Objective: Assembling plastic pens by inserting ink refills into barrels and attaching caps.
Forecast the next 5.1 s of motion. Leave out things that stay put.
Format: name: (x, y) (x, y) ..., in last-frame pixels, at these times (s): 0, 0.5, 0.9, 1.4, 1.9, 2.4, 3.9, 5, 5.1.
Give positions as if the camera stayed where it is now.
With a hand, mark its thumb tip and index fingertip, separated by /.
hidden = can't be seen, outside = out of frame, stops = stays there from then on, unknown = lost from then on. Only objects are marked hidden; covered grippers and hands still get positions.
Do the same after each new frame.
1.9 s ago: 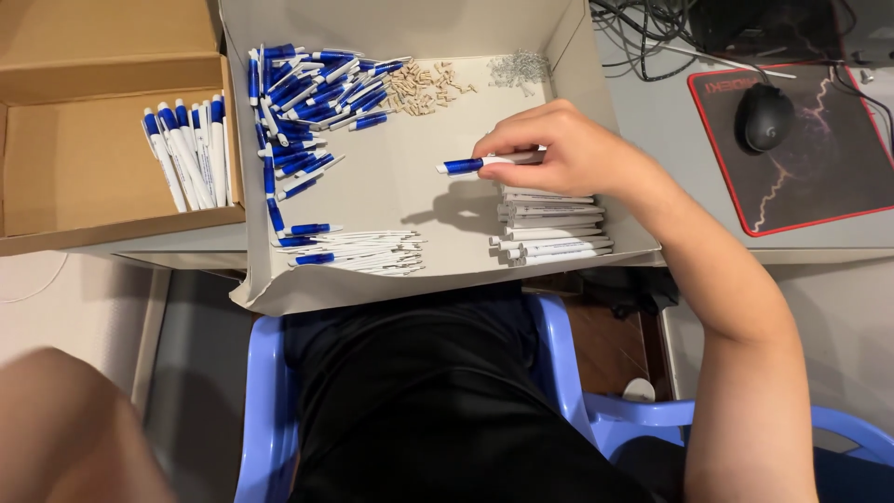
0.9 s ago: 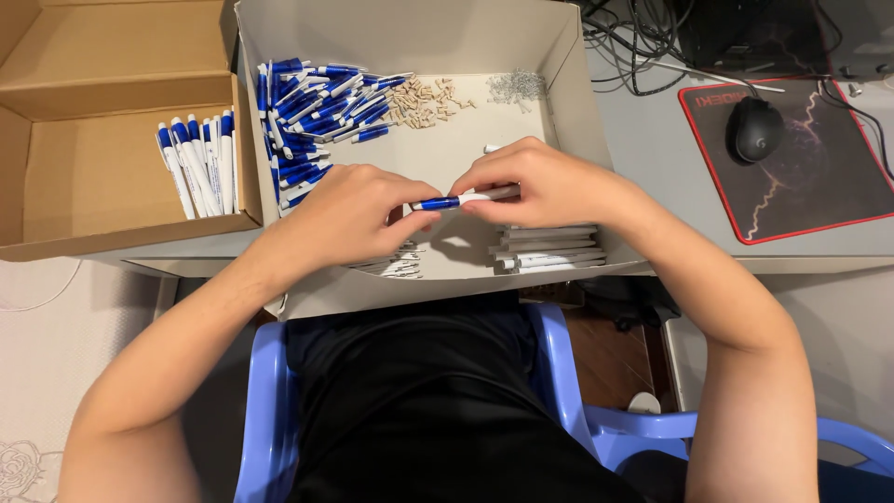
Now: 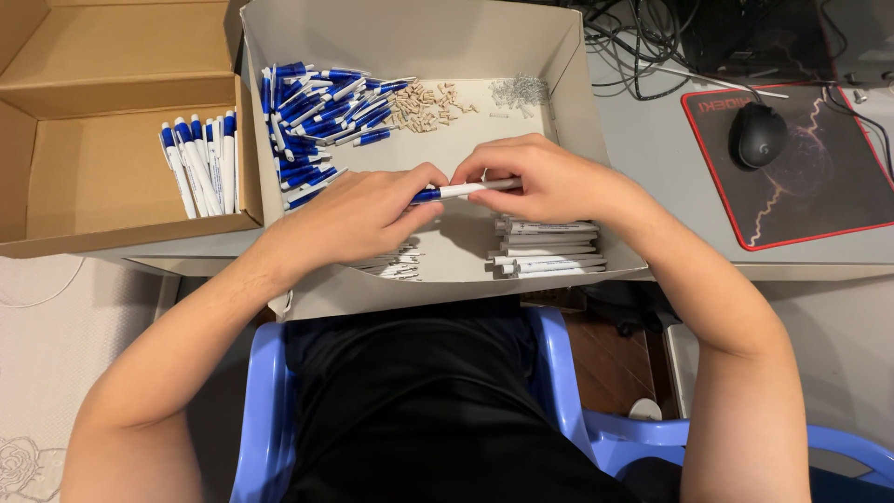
white pen with blue cap: (462, 189) (452, 168) (455, 184) (455, 185) (450, 194) stops
left hand: (434, 209)/(438, 201) (414, 186)/(408, 192) (420, 204)/(423, 205) (413, 200)/(425, 198) (421, 207)/(431, 207) (416, 200)/(421, 209) (420, 208)/(425, 211) stops
right hand: (471, 193)/(459, 191) (491, 184)/(464, 159) (518, 175)/(495, 184) (514, 187)/(493, 185) (513, 179)/(523, 215) (513, 196)/(498, 183) (513, 186)/(516, 215) (519, 181)/(516, 216) (517, 185)/(508, 207)

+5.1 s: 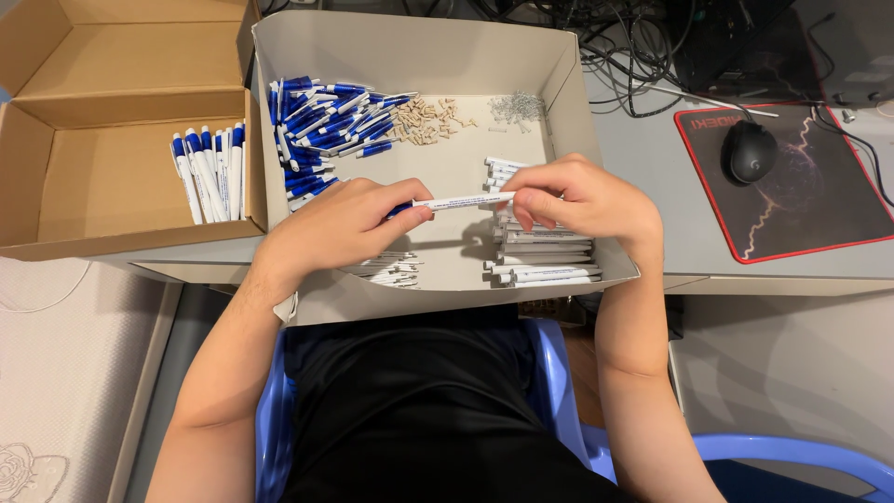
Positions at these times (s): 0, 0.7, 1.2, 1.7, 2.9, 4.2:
white pen with blue cap: (450, 203) (450, 203) (450, 203) (451, 202) (449, 204) (242, 89)
left hand: (423, 211)/(424, 221) (425, 210)/(420, 223) (427, 215)/(423, 222) (423, 202)/(416, 222) (426, 217)/(431, 213) (238, 104)/(199, 77)

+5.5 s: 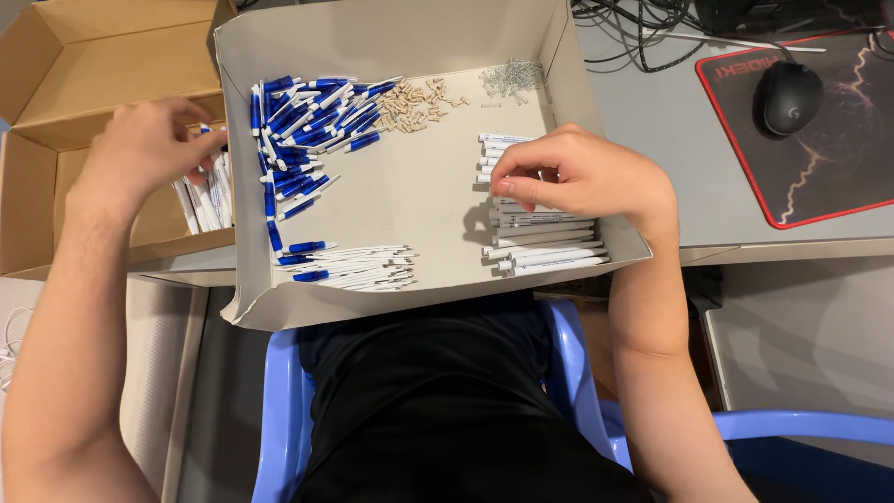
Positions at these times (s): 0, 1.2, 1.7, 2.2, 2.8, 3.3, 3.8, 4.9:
thin white ink refill: hidden hidden hidden hidden hidden hidden (380, 215) (396, 188)
left hand: (222, 133)/(213, 129) (303, 203)/(293, 197) (331, 183)/(321, 176) (324, 152)/(335, 154) (360, 249)/(356, 241) (353, 242)/(346, 247) (366, 226)/(352, 226) (387, 198)/(376, 208)
right hand: (504, 185)/(500, 202) (509, 183)/(497, 198) (507, 183)/(497, 200) (502, 186)/(499, 200) (503, 184)/(492, 199) (516, 144)/(502, 148) (497, 102)/(495, 97) (448, 162)/(442, 159)

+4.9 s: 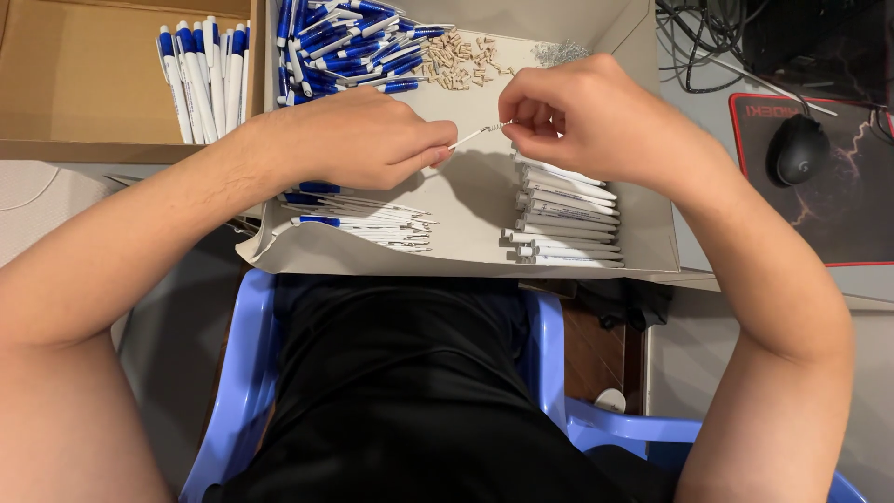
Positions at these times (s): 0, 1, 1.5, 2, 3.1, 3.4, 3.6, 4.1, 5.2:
thin white ink refill: (450, 145) (457, 145) (457, 136) (457, 126) (452, 125) (444, 118) (439, 118) (438, 128) hidden
small metal spring: (493, 127) (472, 139) (473, 128) (474, 118) (469, 117) (464, 113) (458, 115) (456, 126) hidden
white pen barrel: hidden hidden hidden hidden (548, 58) (531, 128) (528, 128) (529, 127) (495, 139)
left hand: (440, 154)/(419, 161) (446, 155)/(424, 160) (446, 146)/(425, 149) (447, 135)/(421, 142) (441, 129)/(417, 142) (428, 122)/(400, 122) (422, 122)/(388, 120) (418, 128)/(381, 130) (424, 57)/(468, 55)
right hand: (518, 131)/(515, 126) (495, 141)/(487, 140) (468, 135)/(473, 147) (526, 79)/(535, 91) (573, 82)/(568, 73) (548, 136)/(531, 125) (547, 140)/(530, 126) (547, 139)/(530, 125) (497, 153)/(490, 142)

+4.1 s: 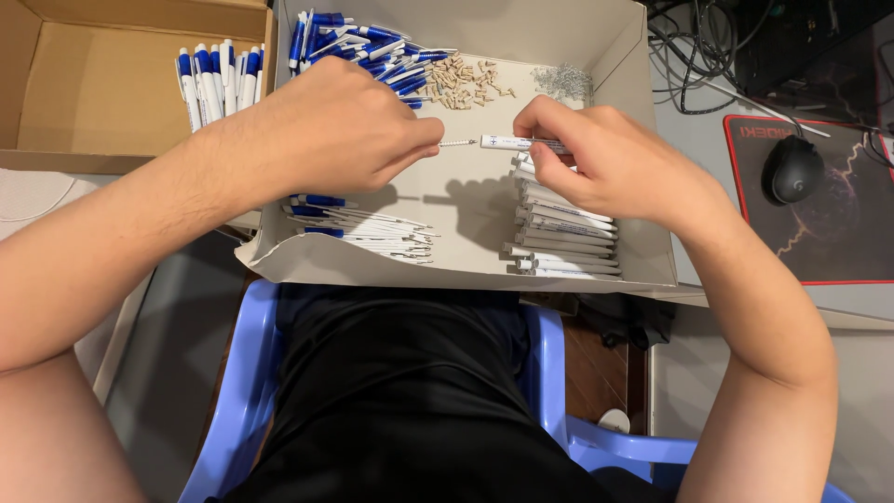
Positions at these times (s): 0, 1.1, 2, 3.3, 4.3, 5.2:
white pen barrel: (528, 144) (496, 155) (494, 181) (497, 179) (496, 185) (509, 169)
blue pen cap with white clip: hidden hidden hidden (423, 45) hidden (430, 68)
left hand: (422, 144)/(386, 146) (428, 78)/(470, 77) (427, 88)/(420, 92) (428, 66)/(418, 69) (437, 96)/(422, 91) (461, 75)/(443, 86)
right hand: (545, 156)/(529, 142) (498, 168)/(491, 158) (497, 194)/(492, 185) (493, 189)/(515, 185) (494, 196)/(519, 189) (517, 180)/(502, 176)

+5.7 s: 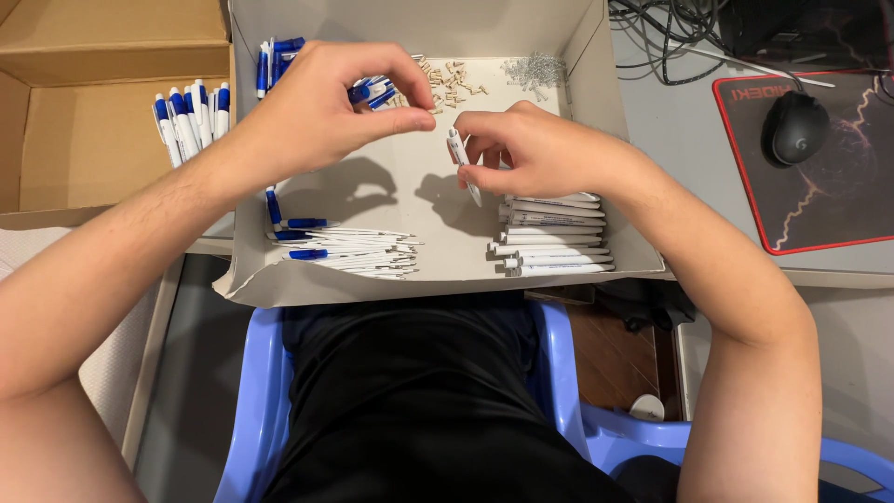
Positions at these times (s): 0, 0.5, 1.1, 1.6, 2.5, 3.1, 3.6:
blue pen cap with white clip: (363, 91) (361, 82) (372, 93) (376, 98) (366, 94) (400, 131) (408, 136)
small beige plastic plunger: (432, 113) (437, 106) (446, 128) (448, 131) (441, 121) (425, 133) (424, 138)
left hand: (432, 118)/(426, 115) (437, 110)/(436, 107) (446, 127)/(446, 122) (446, 132)/(446, 127) (435, 125)/(426, 104) (427, 154)/(436, 134) (432, 162)/(438, 143)
right hand: (463, 172)/(484, 161) (462, 180)/(485, 168) (459, 179)/(479, 168) (460, 178)/(478, 168) (460, 160)/(465, 159) (459, 169)/(457, 166) (459, 170)/(456, 170)

